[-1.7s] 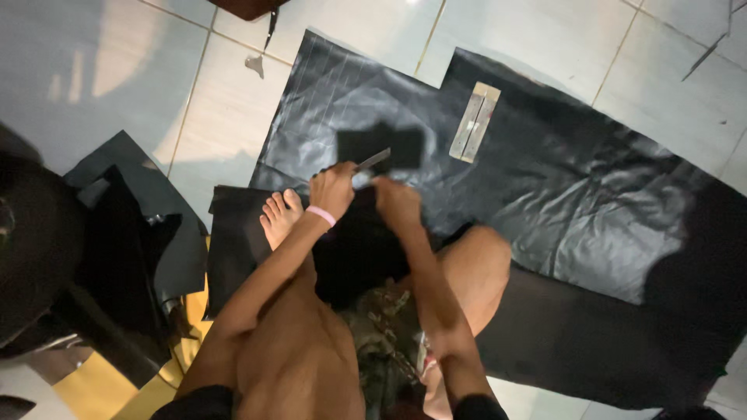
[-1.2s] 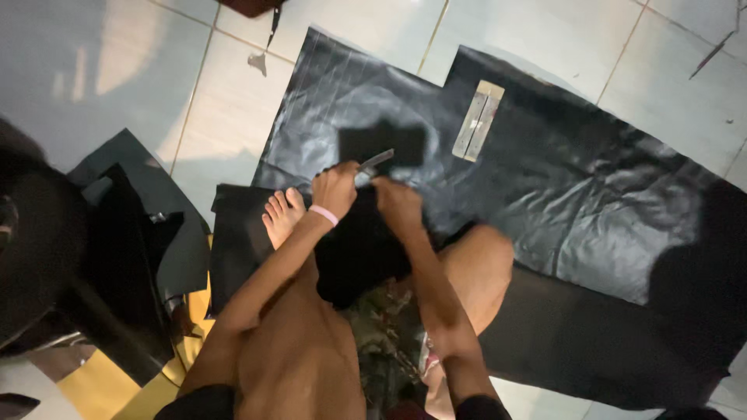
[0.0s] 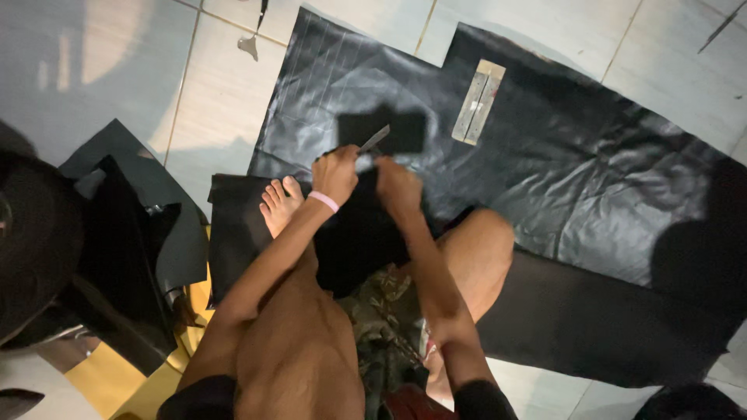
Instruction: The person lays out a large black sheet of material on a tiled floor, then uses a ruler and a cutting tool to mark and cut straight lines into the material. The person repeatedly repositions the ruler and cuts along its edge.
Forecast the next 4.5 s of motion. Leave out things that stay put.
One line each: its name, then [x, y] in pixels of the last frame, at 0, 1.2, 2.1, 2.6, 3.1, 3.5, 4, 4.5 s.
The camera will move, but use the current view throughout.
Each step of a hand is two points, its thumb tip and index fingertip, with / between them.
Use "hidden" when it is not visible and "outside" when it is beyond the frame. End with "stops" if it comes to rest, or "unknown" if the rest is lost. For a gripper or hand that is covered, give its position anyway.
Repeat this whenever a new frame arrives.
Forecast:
thin pointed hand tool: [378, 156] [384, 153] [367, 167] [382, 157] [368, 166] [390, 151] [390, 150] [380, 157]

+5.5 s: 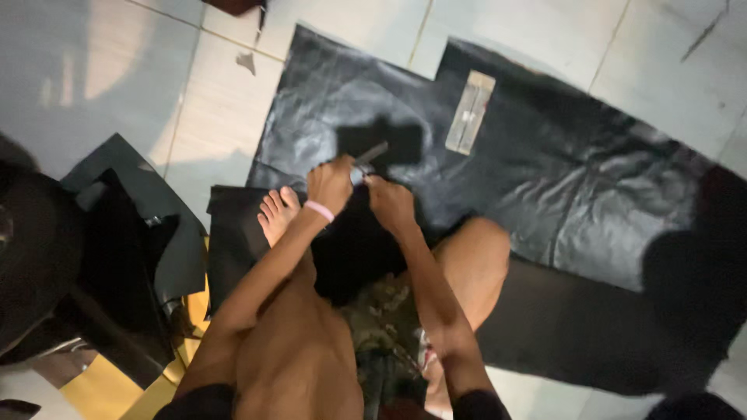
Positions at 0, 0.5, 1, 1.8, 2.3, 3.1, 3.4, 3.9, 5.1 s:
narrow slotted metal ruler: [353, 165] [353, 164] [359, 162] [359, 161] [358, 156] [364, 160] [363, 142] [371, 145] [380, 146]
thin pointed hand tool: [365, 176] [366, 177] [387, 161] [383, 160] [421, 149] [436, 147] [418, 160] [372, 169] [380, 167]
left hand: [347, 171]/[350, 167] [346, 175]/[353, 165] [351, 168]/[356, 164] [351, 168]/[356, 162] [355, 157]/[353, 148] [341, 152]/[340, 144] [341, 154]/[339, 149] [345, 163]/[343, 156] [352, 163]/[352, 158]
right hand: [382, 172]/[377, 173] [378, 175]/[378, 178] [390, 168]/[388, 169] [384, 169]/[380, 170] [424, 156]/[416, 169] [407, 164]/[428, 169] [408, 166]/[414, 173] [378, 175]/[376, 173] [384, 176]/[379, 173]

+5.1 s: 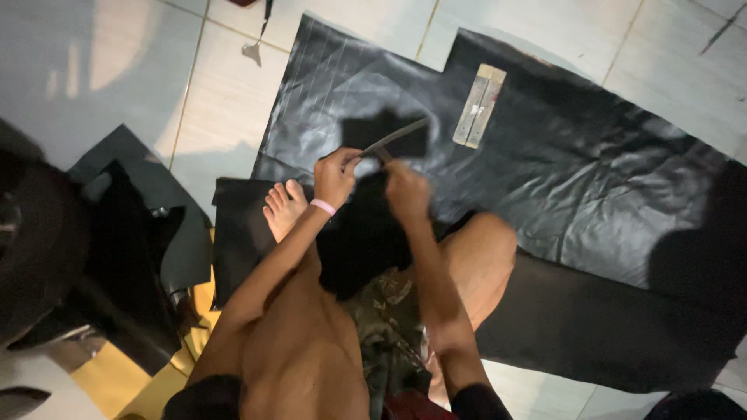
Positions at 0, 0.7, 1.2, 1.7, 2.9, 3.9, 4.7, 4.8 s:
narrow slotted metal ruler: [386, 140] [385, 142] [386, 143] [389, 139] [388, 142] [389, 138] [367, 111] [369, 107]
thin pointed hand tool: [386, 161] [373, 170] [376, 168] [386, 160] [380, 164] [391, 157] [458, 159] [457, 162]
left hand: [358, 157]/[358, 152] [357, 158]/[358, 153] [355, 158]/[358, 153] [358, 156]/[360, 152] [358, 156]/[360, 151] [359, 160]/[360, 155] [357, 143]/[351, 132] [361, 145]/[355, 133]
right hand: [390, 170]/[385, 167] [387, 173]/[384, 170] [388, 171]/[384, 170] [393, 166]/[389, 163] [390, 171]/[386, 169] [391, 167]/[389, 166] [455, 165]/[456, 154] [456, 168]/[455, 158]

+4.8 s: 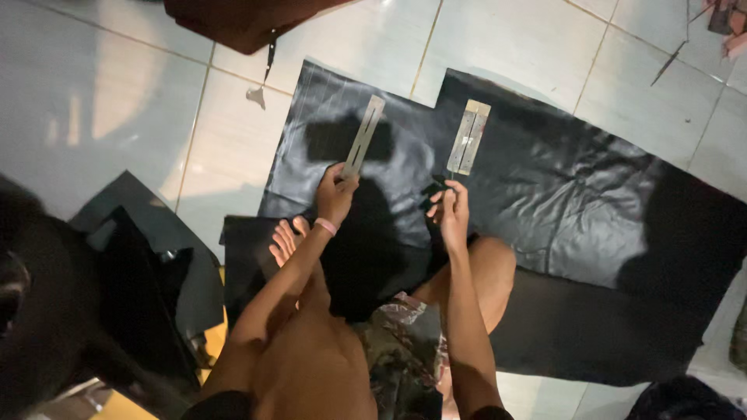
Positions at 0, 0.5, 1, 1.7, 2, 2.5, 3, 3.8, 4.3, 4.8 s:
thin pointed hand tool: [448, 184] [432, 193] [393, 174] [392, 172] [391, 173] [391, 172] [394, 170] [391, 118] [347, 207] [371, 180]
left hand: [358, 174]/[350, 162] [344, 164]/[347, 128] [340, 180]/[354, 129] [343, 187]/[359, 134] [342, 186]/[359, 132] [342, 188]/[358, 131] [343, 185]/[357, 133] [341, 184]/[370, 123] [340, 183]/[369, 126] [344, 183]/[367, 119]
right hand: [448, 190]/[446, 180] [434, 193]/[428, 196] [352, 192]/[371, 155] [346, 190]/[366, 157] [346, 191]/[368, 158] [346, 189]/[367, 154] [356, 184]/[374, 154] [398, 126]/[396, 118] [365, 218]/[353, 202] [385, 190]/[376, 179]

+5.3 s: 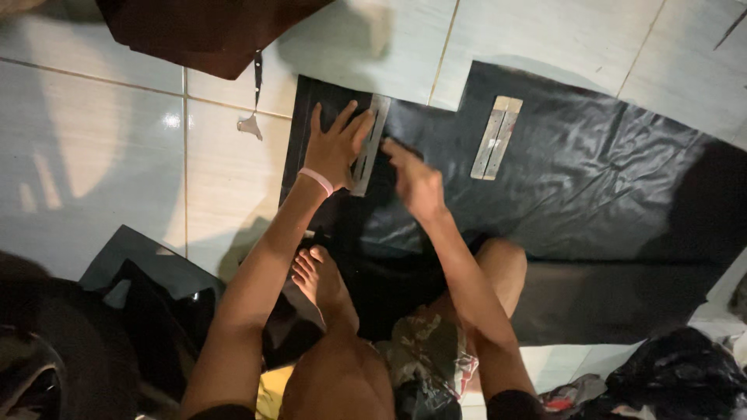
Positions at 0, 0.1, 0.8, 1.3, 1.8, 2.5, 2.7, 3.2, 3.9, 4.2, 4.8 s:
narrow slotted metal ruler: [370, 146] [370, 145] [369, 146] [369, 145] [369, 145] [369, 145] [370, 145] [374, 147] [385, 148] stops
thin pointed hand tool: [385, 146] [392, 133] [390, 124] [387, 122] [385, 126] [378, 164] [378, 165] [397, 167] [419, 184] [421, 176] [428, 161]
left hand: [357, 183]/[369, 115] [356, 186]/[367, 115] [354, 191]/[368, 114] [354, 191]/[368, 116] [356, 191]/[368, 116] [352, 182]/[368, 116] [349, 178]/[368, 114] [360, 197]/[384, 135] [363, 194]/[393, 137] stops
right hand: [401, 165]/[387, 149] [405, 150]/[396, 138] [400, 132]/[395, 122] [396, 133]/[389, 117] [395, 139]/[386, 123] [391, 173]/[382, 165] [392, 172]/[382, 160] [409, 179]/[402, 172] [441, 192]/[430, 187] [441, 187]/[430, 181] [438, 170]/[431, 159]

